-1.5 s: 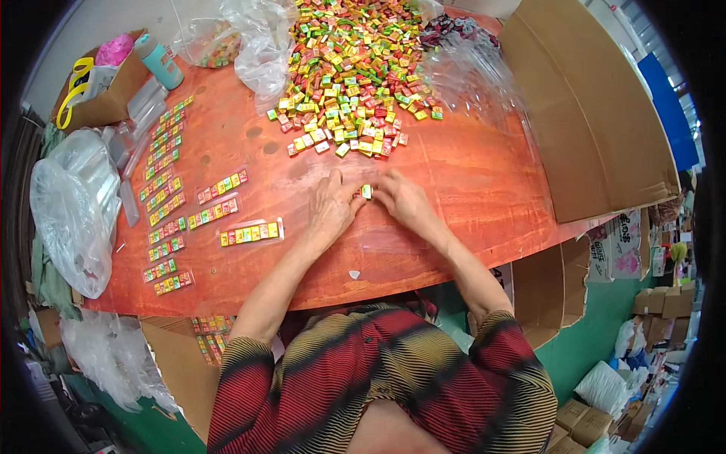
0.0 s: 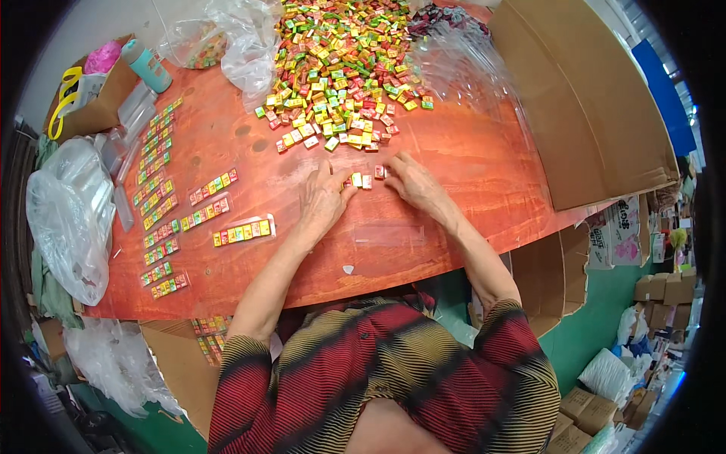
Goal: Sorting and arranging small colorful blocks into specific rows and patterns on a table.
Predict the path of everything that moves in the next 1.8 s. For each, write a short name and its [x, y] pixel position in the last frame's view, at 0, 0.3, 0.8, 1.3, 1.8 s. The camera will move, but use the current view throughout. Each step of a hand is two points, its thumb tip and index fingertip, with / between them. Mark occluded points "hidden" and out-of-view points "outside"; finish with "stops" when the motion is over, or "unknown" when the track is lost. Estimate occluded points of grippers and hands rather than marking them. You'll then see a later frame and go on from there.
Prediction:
row of small colorful blocks: [358, 180] [361, 180] [360, 179] [389, 233] [390, 232]
left hand: [354, 192]/[352, 173] [354, 193]/[354, 173] [357, 190]/[362, 171] [381, 249]/[378, 223] [386, 262]/[380, 223]
right hand: [389, 182]/[390, 167] [376, 192]/[370, 170] [372, 187]/[365, 172] [411, 249]/[410, 226] [405, 266]/[413, 233]

